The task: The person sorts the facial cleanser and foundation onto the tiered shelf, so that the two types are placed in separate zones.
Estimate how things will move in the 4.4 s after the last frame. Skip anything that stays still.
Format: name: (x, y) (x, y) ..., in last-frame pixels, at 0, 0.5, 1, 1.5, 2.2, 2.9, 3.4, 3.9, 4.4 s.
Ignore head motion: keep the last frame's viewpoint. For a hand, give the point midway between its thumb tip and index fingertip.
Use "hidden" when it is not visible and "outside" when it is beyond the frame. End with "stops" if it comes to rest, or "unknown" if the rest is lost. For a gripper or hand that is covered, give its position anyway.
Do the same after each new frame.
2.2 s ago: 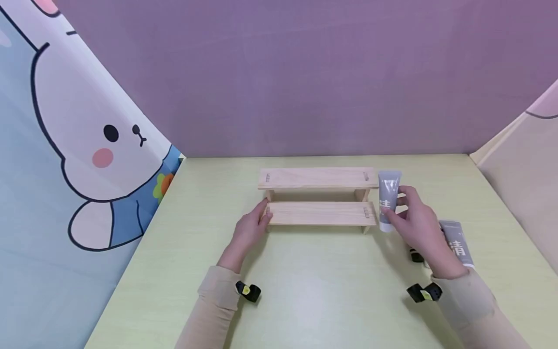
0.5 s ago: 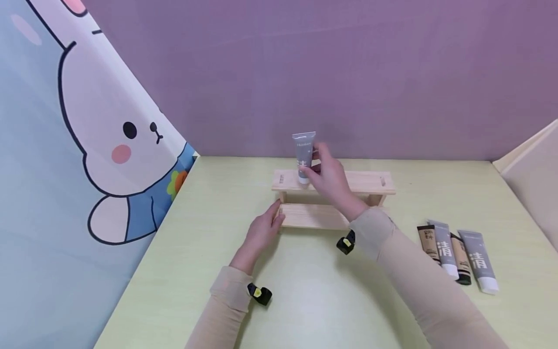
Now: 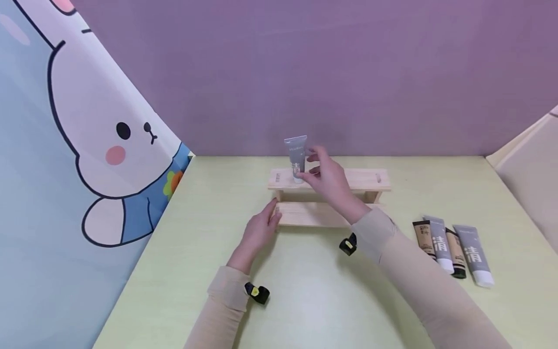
gray facial cleanser tube: (439, 244) (439, 244) (439, 244) (439, 245) (435, 242) (436, 236) (428, 222) (410, 204) (383, 183)
right hand: (301, 162) (354, 201) (429, 235) (437, 253) (435, 250) (436, 241) (425, 228) (408, 210) (380, 190)

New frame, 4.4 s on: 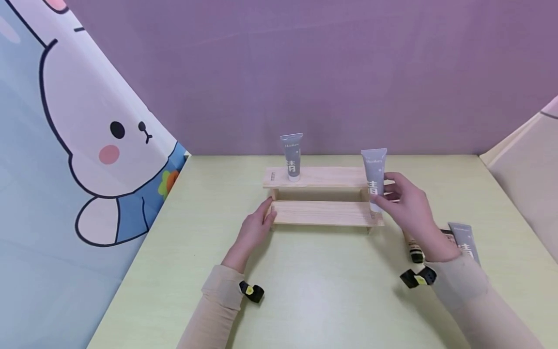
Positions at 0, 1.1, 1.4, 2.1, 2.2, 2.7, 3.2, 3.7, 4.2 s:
gray facial cleanser tube: (375, 179) (327, 157) stops
right hand: (373, 187) (323, 163) (326, 164) (378, 192) (388, 197) (438, 227) (470, 251) (470, 254) (464, 249)

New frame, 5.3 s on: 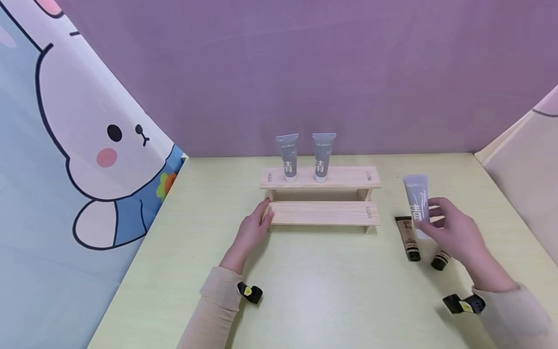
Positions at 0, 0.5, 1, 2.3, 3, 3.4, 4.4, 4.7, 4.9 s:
gray facial cleanser tube: (418, 206) (395, 182) (362, 161) (353, 157) stops
beige foundation tube with black cap: (407, 238) (407, 238) (407, 238) (407, 238) (405, 236) (404, 235) (399, 219) (391, 215) (383, 210)
right hand: (420, 213) (394, 191) (360, 171) (383, 188) (406, 228) (406, 234) (400, 222) (391, 216) (382, 211)

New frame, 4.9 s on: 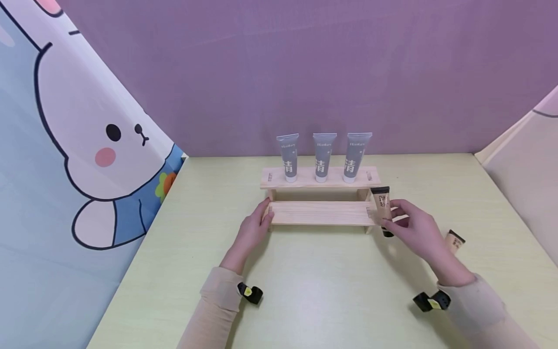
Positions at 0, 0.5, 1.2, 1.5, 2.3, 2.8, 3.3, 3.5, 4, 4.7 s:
beige foundation tube with black cap: (384, 210) (355, 201) (322, 197) (309, 199) stops
beige foundation tube with black cap: (452, 243) (452, 243) (452, 243) (452, 243) (452, 243) (452, 243) (452, 243) (452, 243) (446, 249) (438, 243)
right hand: (383, 212) (355, 203) (320, 201) (307, 203) (321, 206) (372, 219) (424, 236) (435, 243) (447, 243) (441, 242)

